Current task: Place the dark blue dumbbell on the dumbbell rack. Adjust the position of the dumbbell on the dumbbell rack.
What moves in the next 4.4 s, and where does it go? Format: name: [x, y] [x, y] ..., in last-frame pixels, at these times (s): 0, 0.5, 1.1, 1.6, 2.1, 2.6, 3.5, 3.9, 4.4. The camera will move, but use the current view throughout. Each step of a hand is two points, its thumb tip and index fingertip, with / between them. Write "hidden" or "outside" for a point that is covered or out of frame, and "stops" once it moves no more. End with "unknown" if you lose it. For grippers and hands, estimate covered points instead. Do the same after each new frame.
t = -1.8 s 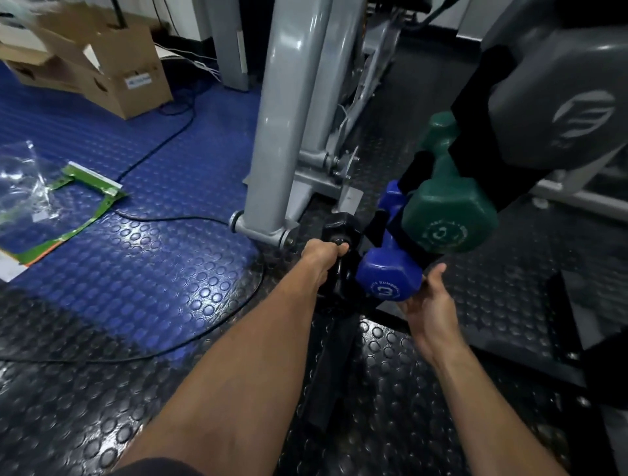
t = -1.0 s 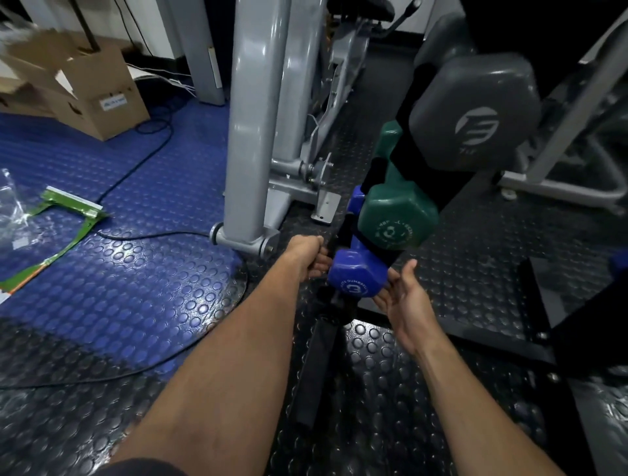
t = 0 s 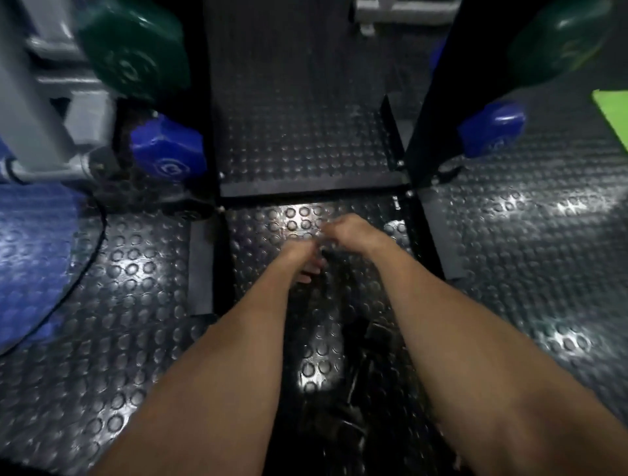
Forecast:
black hex dumbbell: [358, 381] [358, 381] [348, 309] [381, 232] [466, 247] [518, 176] [484, 163] [469, 174] [469, 174]
left hand: [323, 240]/[324, 254] [412, 361]/[373, 324] [357, 271]/[338, 273] [370, 196]/[347, 208] [483, 179]/[454, 209] [443, 124]/[446, 123] [436, 126]/[448, 128] [445, 121]/[451, 126] [436, 125]/[427, 135]
right hand: [319, 227]/[323, 236] [390, 284]/[391, 298] [395, 277]/[398, 304] [408, 224]/[409, 221] [457, 233]/[455, 238] [514, 157]/[514, 165] [478, 117]/[481, 124] [489, 111]/[496, 121] [509, 135]/[493, 136]

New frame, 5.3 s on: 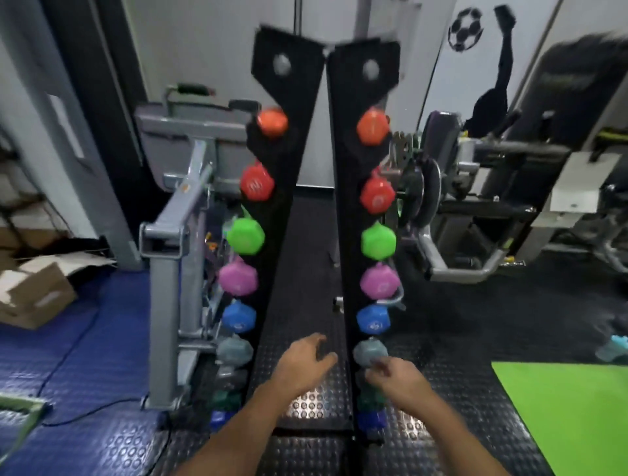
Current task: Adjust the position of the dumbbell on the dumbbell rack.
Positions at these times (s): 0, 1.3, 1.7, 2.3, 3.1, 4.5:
small orange dumbbell: [272, 123] [272, 123] [272, 123] [269, 122] [235, 72] [265, 108]
left hand: [335, 354]/[323, 336] outside [252, 107]/[235, 105] [281, 126]/[281, 123] [249, 88]/[240, 62] [281, 126]/[279, 100]
right hand: [367, 375]/[371, 374] outside outside [315, 25]/[312, 34] [315, 31]/[313, 45] [320, 47]/[314, 47]

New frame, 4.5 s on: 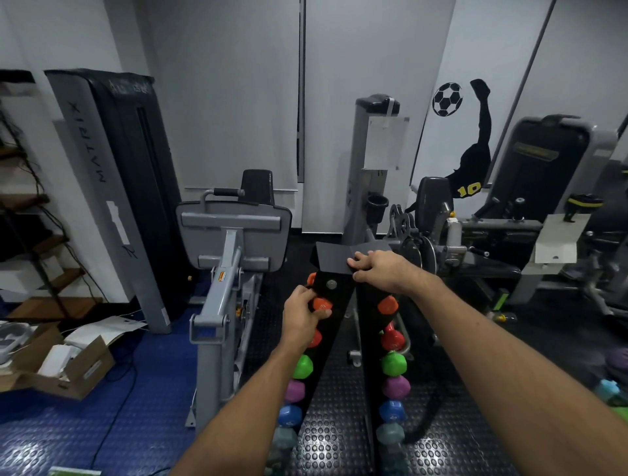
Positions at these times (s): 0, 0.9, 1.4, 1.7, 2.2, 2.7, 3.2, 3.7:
left hand: [331, 314]/[328, 295] [328, 326]/[331, 309] [331, 318]/[329, 305] [332, 321]/[329, 297] [334, 318]/[325, 293] [334, 311]/[326, 293] [330, 310]/[315, 291] [339, 313]/[323, 286]

